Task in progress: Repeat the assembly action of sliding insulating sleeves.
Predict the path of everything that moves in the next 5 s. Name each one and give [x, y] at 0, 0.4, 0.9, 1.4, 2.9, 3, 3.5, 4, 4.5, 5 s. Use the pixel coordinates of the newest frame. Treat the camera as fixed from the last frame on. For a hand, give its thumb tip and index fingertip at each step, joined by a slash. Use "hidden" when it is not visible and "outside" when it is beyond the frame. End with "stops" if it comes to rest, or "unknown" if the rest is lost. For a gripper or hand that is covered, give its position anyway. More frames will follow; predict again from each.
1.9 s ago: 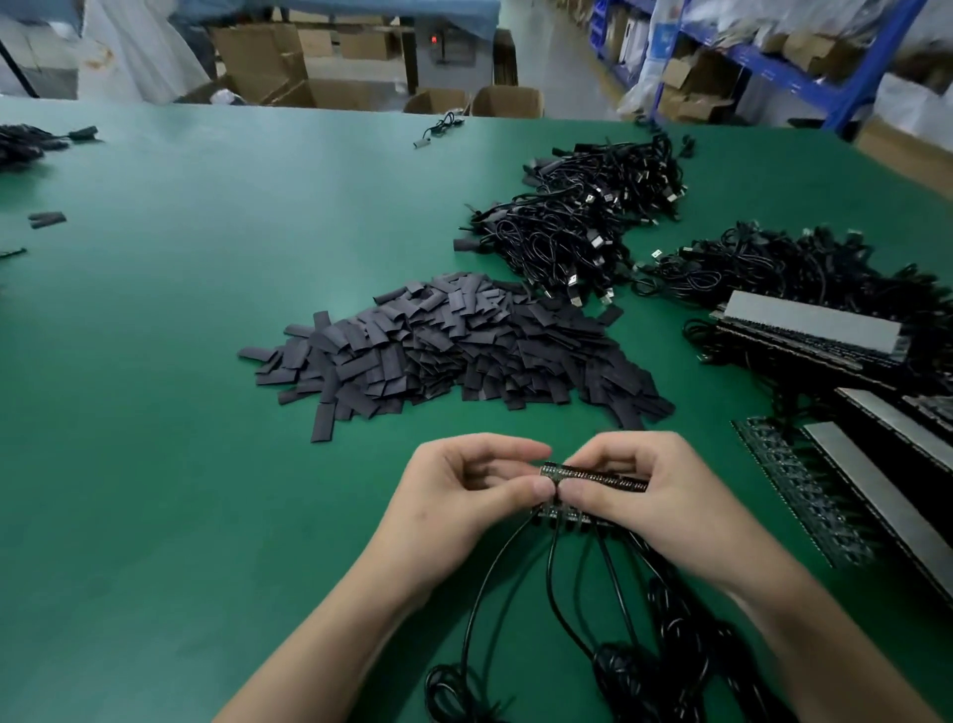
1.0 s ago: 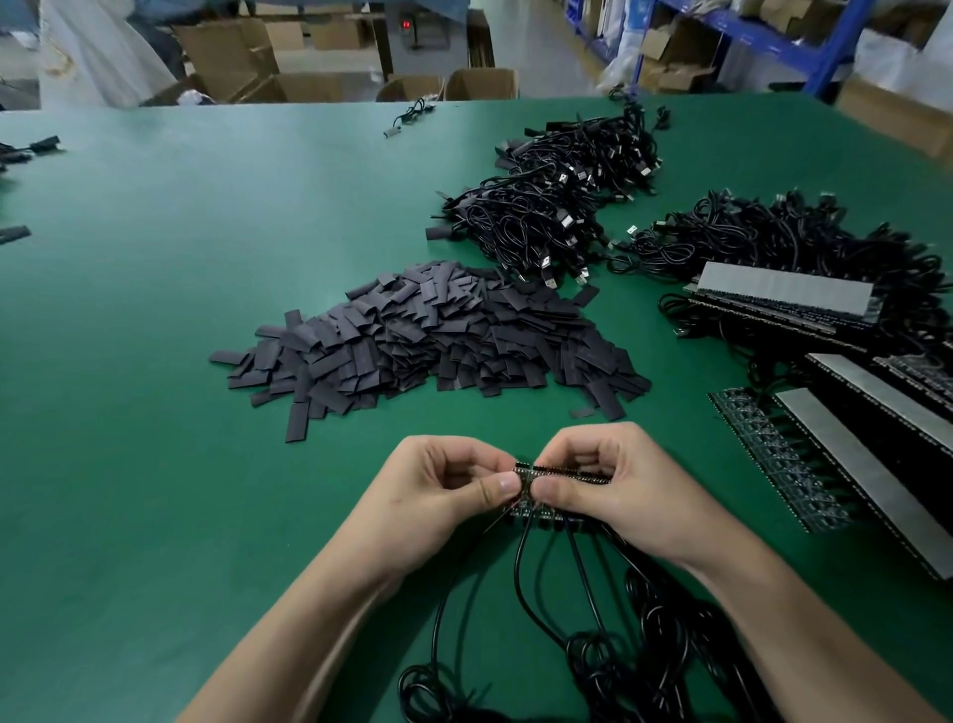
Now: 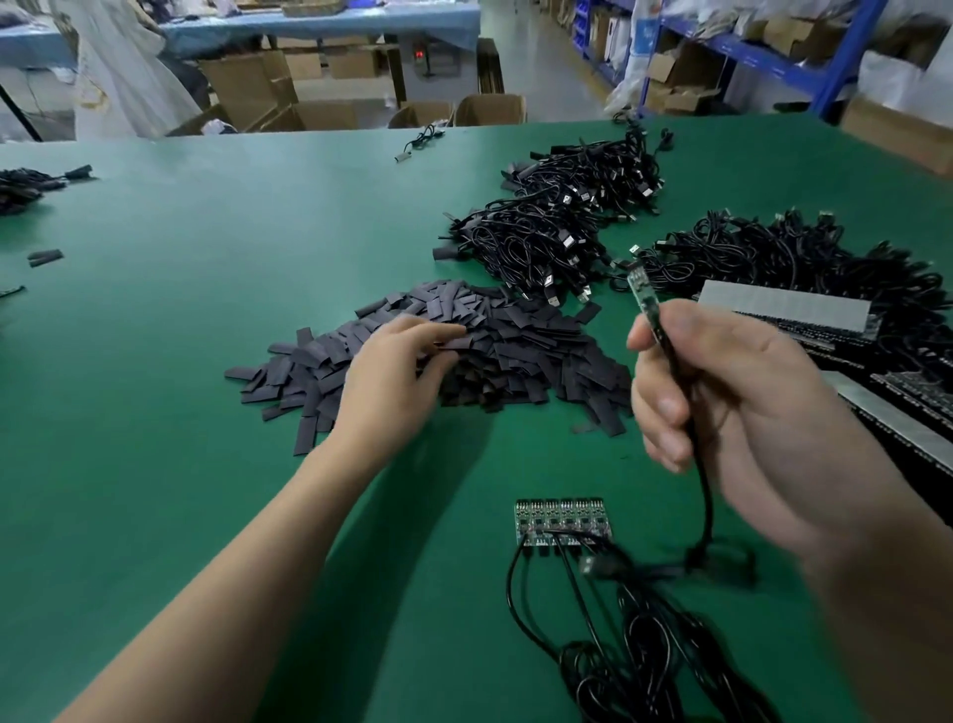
black USB cable with small circuit board: [646, 295] [545, 417] [553, 440] [538, 468] [539, 480] stops
flat black insulating sleeve: hidden hidden [508, 428] [502, 465] [515, 483] [514, 480] [515, 488] [513, 485] [509, 478] [516, 485]
left hand: [455, 350]/[464, 328] [466, 348]/[470, 334] [515, 442]/[514, 421] [509, 467]/[506, 448] [527, 486]/[524, 465] [522, 480]/[520, 462] [522, 484]/[520, 467] [521, 488]/[518, 467] [518, 484]/[516, 461] [524, 488]/[519, 469]
right hand: [664, 309]/[640, 356] [558, 410]/[549, 444] [569, 432]/[572, 471] [551, 465]/[560, 504] [535, 490]/[532, 494] [542, 489]/[549, 488] [535, 501]/[541, 500] [530, 491]/[536, 493] [539, 489]/[544, 491] [536, 490]/[550, 506]

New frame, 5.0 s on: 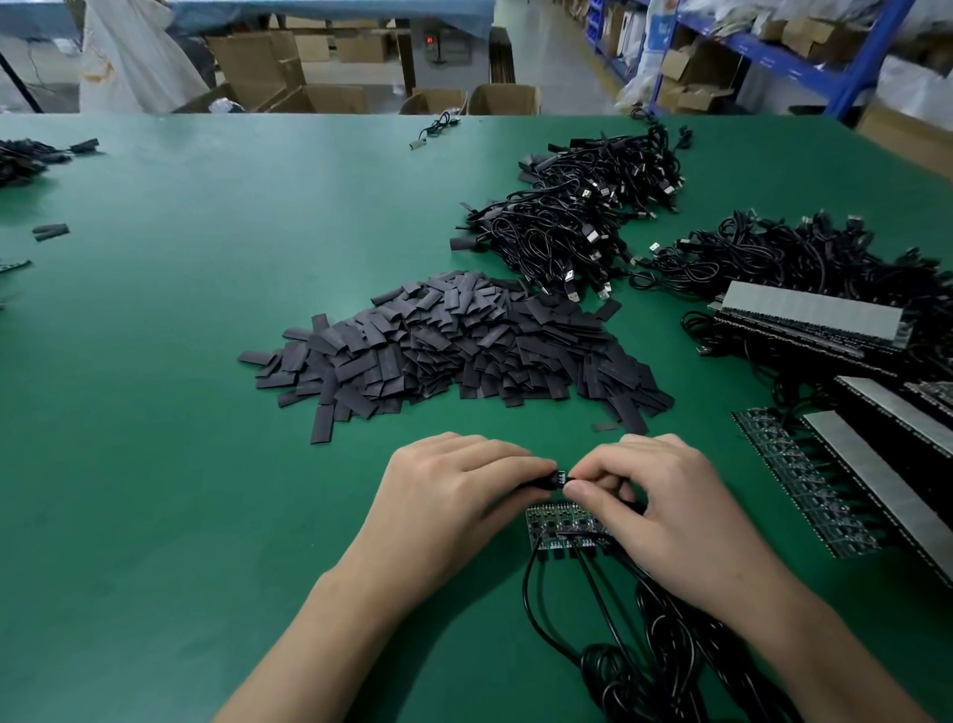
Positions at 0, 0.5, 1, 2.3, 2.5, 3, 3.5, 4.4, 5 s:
circuit board panel with attached black cables: [569, 526] [569, 526] [569, 526] [567, 521] [567, 525] [574, 494] [591, 489] [586, 503] [517, 548]
black USB cable with small circuit board: [564, 479] [570, 471] [579, 448] [621, 332] [587, 201] hidden hidden hidden hidden
black USB cable with small circuit board: [535, 531] [535, 531] [535, 531] [527, 527] [529, 534] [540, 494] [545, 489] [536, 475] [638, 406]
flat black insulating sleeve: [542, 482] [546, 465] [552, 430] [556, 282] hidden hidden hidden hidden hidden
left hand: [551, 486]/[544, 465] [523, 453]/[512, 425] [522, 441]/[526, 411] [580, 546]/[552, 476] [580, 579]/[561, 495] [551, 492]/[555, 455] [552, 484]/[543, 486] [548, 468]/[534, 473] [408, 408]/[385, 364]
right hand: [562, 488]/[576, 504] [575, 473]/[568, 484] [585, 445]/[572, 463] [623, 350]/[604, 365] [589, 180]/[583, 206] [583, 349]/[559, 360] [552, 482]/[552, 479] [552, 479]/[553, 461] [649, 440]/[609, 452]

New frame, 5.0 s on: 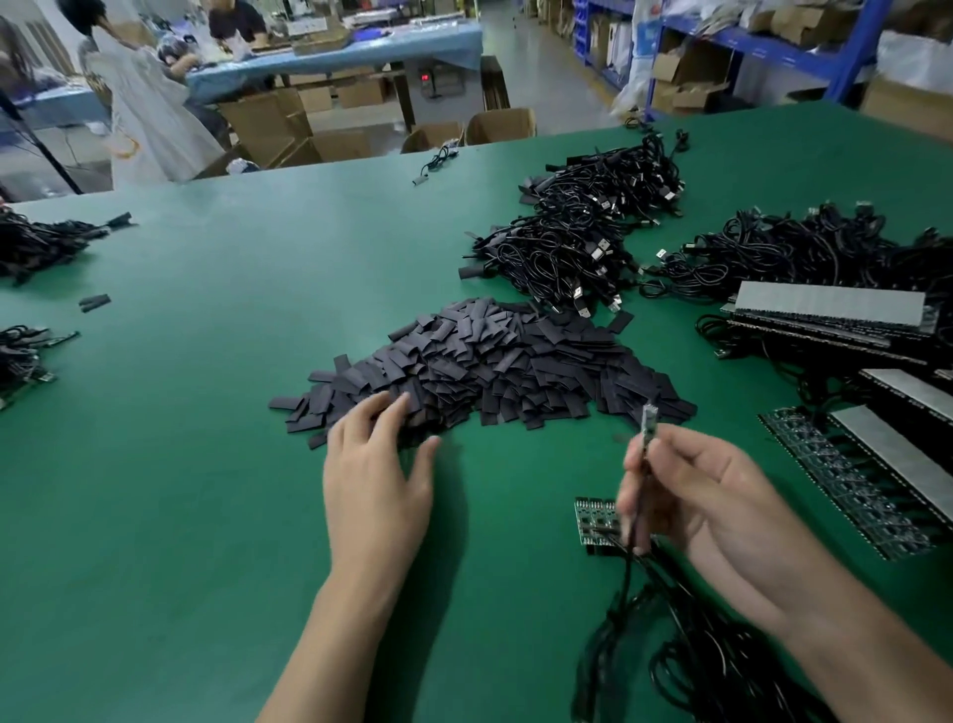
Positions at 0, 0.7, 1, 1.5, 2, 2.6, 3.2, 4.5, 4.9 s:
black USB cable with small circuit board: [649, 425] [701, 387] [608, 441] [595, 471] [654, 416] [587, 482] [593, 497] [590, 512] [590, 499]
flat black insulating sleeve: hidden [417, 435] [551, 478] [569, 490] [543, 468] [539, 465] [547, 491] [552, 505] [551, 497]
left hand: [430, 440]/[405, 399] [419, 432]/[433, 419] [545, 462]/[538, 447] [560, 470]/[558, 460] [554, 476]/[553, 451] [548, 478]/[550, 456] [565, 505]/[561, 478] [566, 516]/[564, 493] [563, 505]/[560, 486]
right hand: [663, 459]/[627, 471] [726, 403]/[704, 442] [613, 476]/[621, 487] [580, 493]/[589, 505] [691, 399]/[649, 464] [598, 492]/[613, 521] [602, 498]/[635, 533] [595, 510]/[628, 548] [597, 510]/[609, 531]

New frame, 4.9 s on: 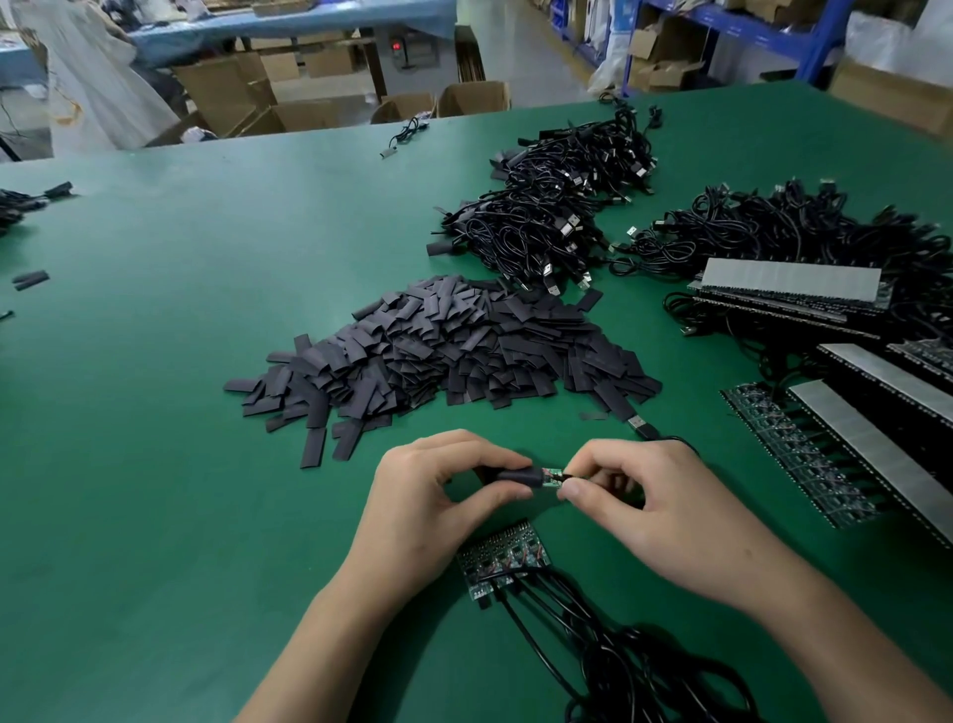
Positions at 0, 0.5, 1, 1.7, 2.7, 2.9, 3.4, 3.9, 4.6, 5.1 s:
circuit board panel with attached black cables: [503, 561] [503, 561] [503, 561] [503, 561] [503, 561] [503, 561] [503, 561] [493, 560] [549, 504] [556, 502]
black USB cable with small circuit board: [552, 477] [554, 480] [554, 474] [559, 478] [553, 472] [547, 476] [599, 386] [501, 208] hidden hidden
flat black insulating sleeve: [515, 476] [516, 477] [517, 474] [528, 479] [534, 446] [522, 448] hidden hidden hidden hidden
left hand: [527, 484]/[524, 464] [531, 487]/[527, 466] [535, 483]/[529, 459] [546, 481]/[537, 460] [516, 452]/[518, 425] [502, 438]/[501, 424] [452, 406]/[465, 402] [508, 594]/[512, 505] [523, 547]/[538, 462] [518, 484]/[524, 496]
right hand: [561, 487]/[572, 508] [561, 490]/[567, 506] [564, 474]/[565, 498] [560, 474]/[556, 501] [550, 470]/[556, 493] [537, 488]/[536, 483] [594, 397]/[587, 416] [488, 191]/[499, 212] [531, 495]/[548, 482] [524, 494]/[529, 499]

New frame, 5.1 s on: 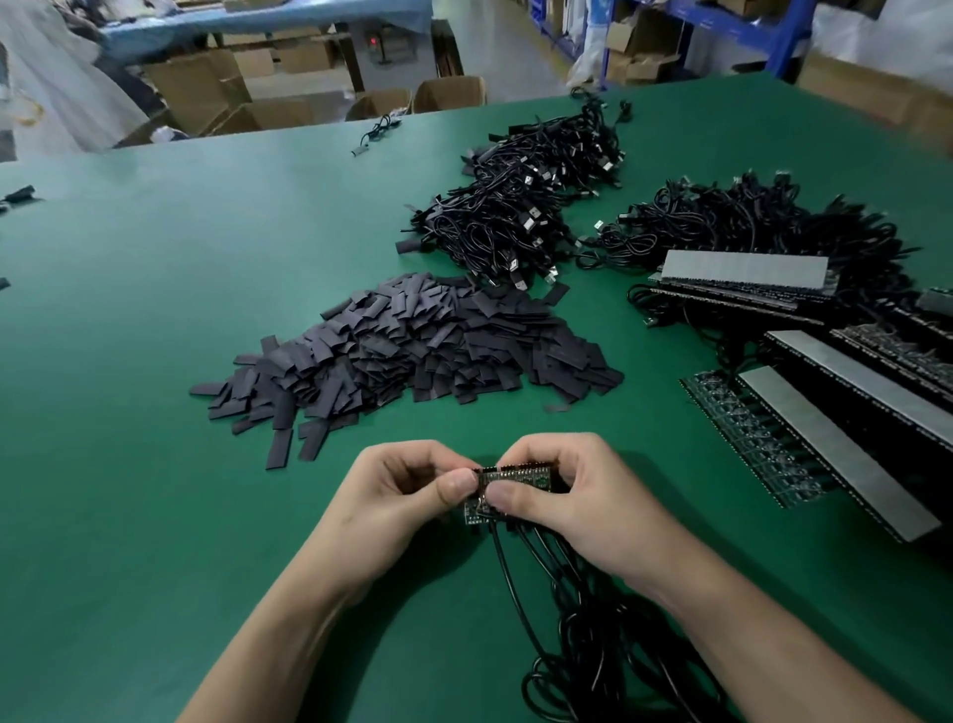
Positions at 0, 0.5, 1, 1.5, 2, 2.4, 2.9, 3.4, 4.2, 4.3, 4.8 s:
circuit board panel with attached black cables: [509, 493] [510, 488] [504, 494] [513, 515] [486, 535] stops
black USB cable with small circuit board: [472, 501] [487, 487] [498, 496] [605, 383] [560, 414] [564, 418] [565, 409] [542, 426] [528, 443] [529, 444] [536, 449]
flat black insulating sleeve: hidden hidden hidden hidden hidden hidden [519, 373] [502, 433] [498, 448] stops
left hand: [475, 477]/[482, 488] [483, 478]/[485, 478] [483, 407]/[499, 410] [535, 509]/[520, 485] [472, 411]/[472, 389] [518, 377]/[522, 359] [531, 373]/[539, 358] [503, 445]/[512, 426] [501, 454]/[508, 438] stops
right hand: [481, 487]/[487, 491] [500, 451]/[507, 433] [506, 500]/[496, 491] [604, 372]/[574, 383] [564, 398]/[551, 434] [572, 412]/[571, 446] [572, 416]/[558, 434] [551, 417]/[545, 453] [534, 430]/[535, 465] [532, 434]/[532, 467] [543, 432]/[543, 463]

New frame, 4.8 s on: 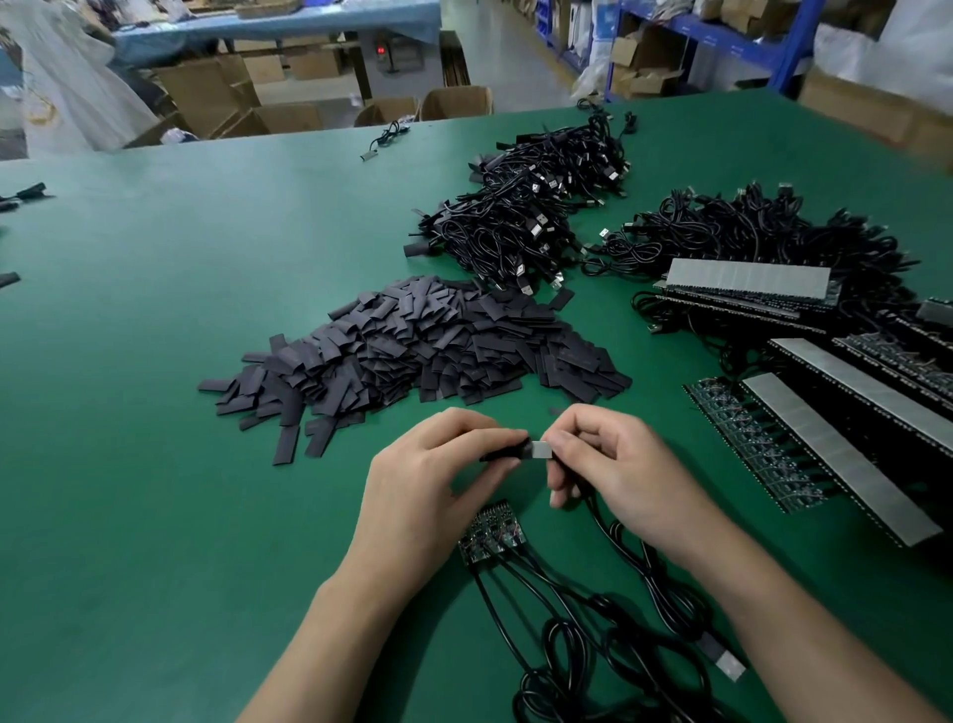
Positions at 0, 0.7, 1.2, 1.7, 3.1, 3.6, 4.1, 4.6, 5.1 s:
black USB cable with small circuit board: [542, 449] [540, 453] [536, 446] [538, 445] [525, 462] [538, 439] [537, 446] [490, 409] [493, 221]
flat black insulating sleeve: [509, 450] [510, 451] [511, 431] [508, 436] [493, 462] [509, 426] [515, 429] [460, 397] [467, 235]
left hand: [514, 452]/[519, 433] [513, 460]/[506, 430] [494, 439]/[486, 423] [507, 446]/[499, 401] [518, 471]/[514, 448] [492, 434]/[486, 406] [494, 431]/[499, 409] [434, 401]/[440, 384] [524, 576]/[485, 501]
right hand: [549, 432]/[549, 463] [537, 443]/[538, 455] [538, 438]/[525, 432] [539, 434]/[527, 446] [527, 456]/[527, 472] [534, 430]/[536, 453] [528, 438]/[533, 447] [518, 480]/[524, 477] [551, 223]/[551, 252]

